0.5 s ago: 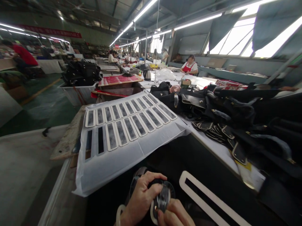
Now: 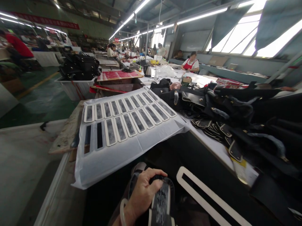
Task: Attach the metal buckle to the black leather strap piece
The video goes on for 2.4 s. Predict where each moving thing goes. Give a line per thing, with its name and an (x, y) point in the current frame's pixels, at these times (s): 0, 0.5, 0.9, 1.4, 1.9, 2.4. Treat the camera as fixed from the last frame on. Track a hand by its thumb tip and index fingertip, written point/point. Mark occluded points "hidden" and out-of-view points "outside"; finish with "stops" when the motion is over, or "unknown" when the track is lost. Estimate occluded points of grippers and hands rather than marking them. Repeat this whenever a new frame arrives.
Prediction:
black leather strap piece with metal fitting: (162, 201) (157, 188) (154, 181) (154, 177) (157, 180) (154, 179)
left hand: (160, 182)/(167, 178) (158, 173)/(163, 169) (143, 163)/(158, 164) (161, 180)/(158, 165) (151, 170)/(153, 165) (149, 168)/(152, 164)

